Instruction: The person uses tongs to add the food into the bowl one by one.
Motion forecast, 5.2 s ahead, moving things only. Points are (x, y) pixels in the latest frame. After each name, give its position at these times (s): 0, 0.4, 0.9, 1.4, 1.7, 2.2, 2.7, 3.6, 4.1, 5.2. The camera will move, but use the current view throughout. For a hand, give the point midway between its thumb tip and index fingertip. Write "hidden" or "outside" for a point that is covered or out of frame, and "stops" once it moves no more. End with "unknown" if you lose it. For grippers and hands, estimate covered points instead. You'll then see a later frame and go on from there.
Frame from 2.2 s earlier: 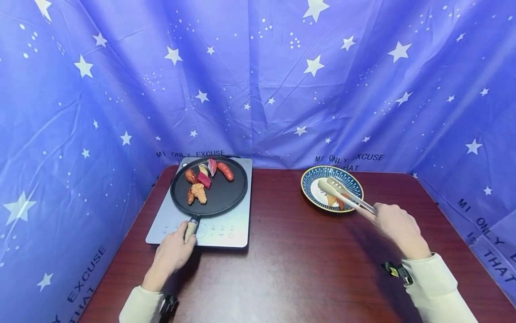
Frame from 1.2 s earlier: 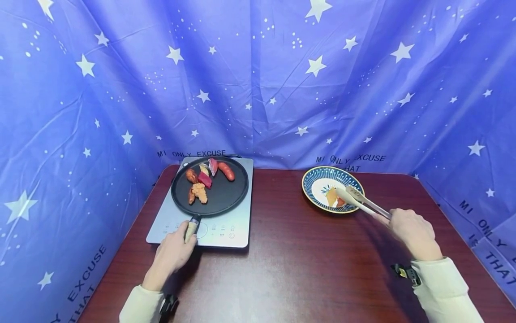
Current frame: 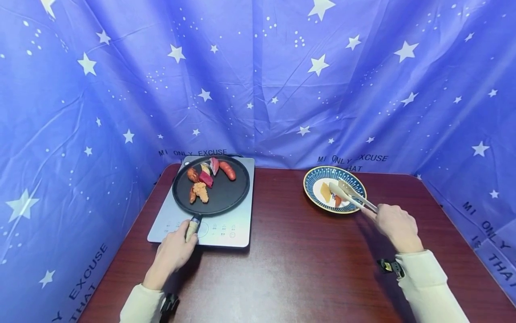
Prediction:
cream-tipped metal tongs: (357, 199) (360, 202) (358, 205) (355, 197) (359, 199) (369, 205) (372, 208) (365, 208) (364, 207) (350, 195)
reddish-brown chicken wing: (338, 201) (338, 201) (337, 205) (334, 199) (334, 199) (334, 199) (334, 199) (330, 197) (330, 192) (317, 177)
right hand: (378, 217) (383, 221) (382, 223) (376, 215) (383, 216) (399, 220) (401, 218) (392, 224) (390, 225) (375, 216)

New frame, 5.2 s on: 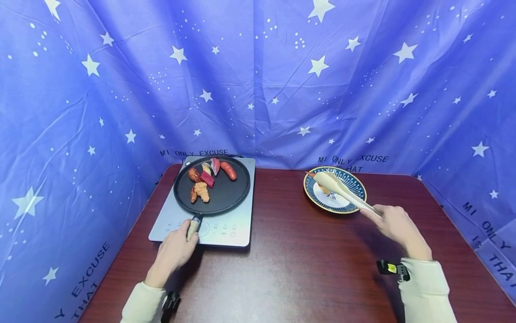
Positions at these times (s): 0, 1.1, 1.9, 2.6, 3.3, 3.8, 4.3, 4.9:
cream-tipped metal tongs: (350, 195) (307, 185) (278, 186) (264, 192) (255, 197) (251, 196) (248, 195) (245, 192)
reddish-brown chicken wing: (317, 177) (273, 166) (243, 171) (229, 177) (224, 182) (220, 182) (218, 181) (217, 180)
right hand: (374, 216) (335, 205) (303, 205) (287, 209) (277, 214) (273, 214) (270, 214) (266, 210)

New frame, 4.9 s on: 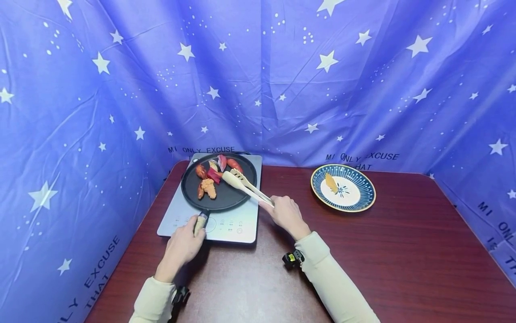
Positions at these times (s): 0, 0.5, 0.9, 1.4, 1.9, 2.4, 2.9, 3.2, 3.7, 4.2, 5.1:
cream-tipped metal tongs: (252, 189) (249, 188) (247, 186) (245, 184) (244, 184) (260, 174) (293, 175) (303, 176) (321, 177) (339, 183) (347, 194)
right hand: (272, 208) (270, 205) (268, 203) (265, 200) (265, 199) (282, 192) (315, 193) (324, 196) (346, 194) (365, 198) (367, 209)

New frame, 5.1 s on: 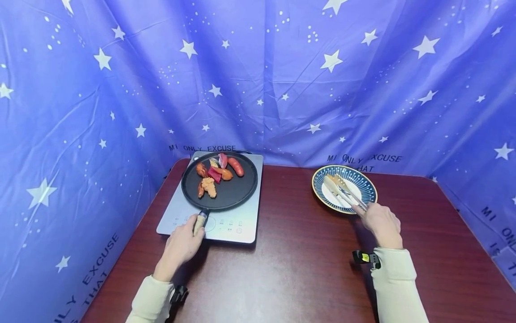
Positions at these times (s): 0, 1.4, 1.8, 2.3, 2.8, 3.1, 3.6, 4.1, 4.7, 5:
cream-tipped metal tongs: (348, 196) (348, 193) (349, 192) (345, 189) (339, 187) (332, 186) (326, 184) (313, 184) (297, 185) (286, 188)
flat yellow food piece: (333, 183) (329, 178) (327, 176) (322, 171) (314, 168) (307, 166) (299, 164) (286, 164) (268, 166) (257, 171)
right hand: (368, 211) (370, 213) (371, 212) (370, 210) (364, 207) (359, 206) (352, 205) (340, 205) (324, 205) (314, 208)

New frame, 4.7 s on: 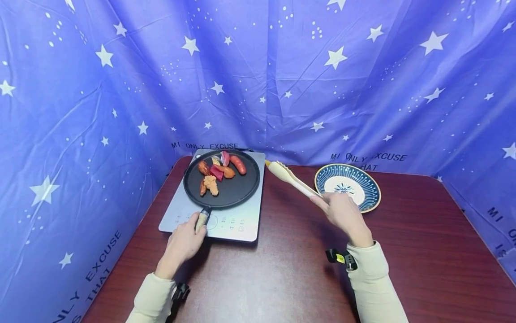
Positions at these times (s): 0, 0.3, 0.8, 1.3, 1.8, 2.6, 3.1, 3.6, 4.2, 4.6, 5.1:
cream-tipped metal tongs: (299, 184) (289, 186) (273, 193) (265, 195) (259, 195) (253, 195) (250, 193) (247, 193) (244, 193) (243, 191) (252, 182)
flat yellow food piece: (270, 165) (260, 169) (244, 178) (236, 180) (231, 181) (225, 181) (222, 181) (220, 180) (219, 180) (223, 182) (226, 183)
right hand: (326, 205) (316, 207) (301, 211) (292, 213) (285, 213) (278, 213) (274, 211) (271, 210) (269, 208) (266, 207) (276, 201)

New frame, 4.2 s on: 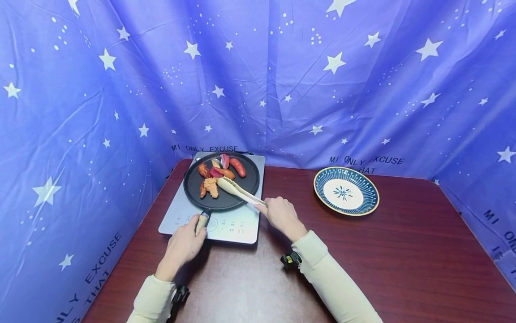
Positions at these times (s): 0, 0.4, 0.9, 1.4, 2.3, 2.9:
cream-tipped metal tongs: (244, 195) (243, 193) (252, 184) (283, 183) (331, 193) (355, 203)
right hand: (268, 210) (266, 209) (276, 203) (308, 203) (355, 216) (380, 229)

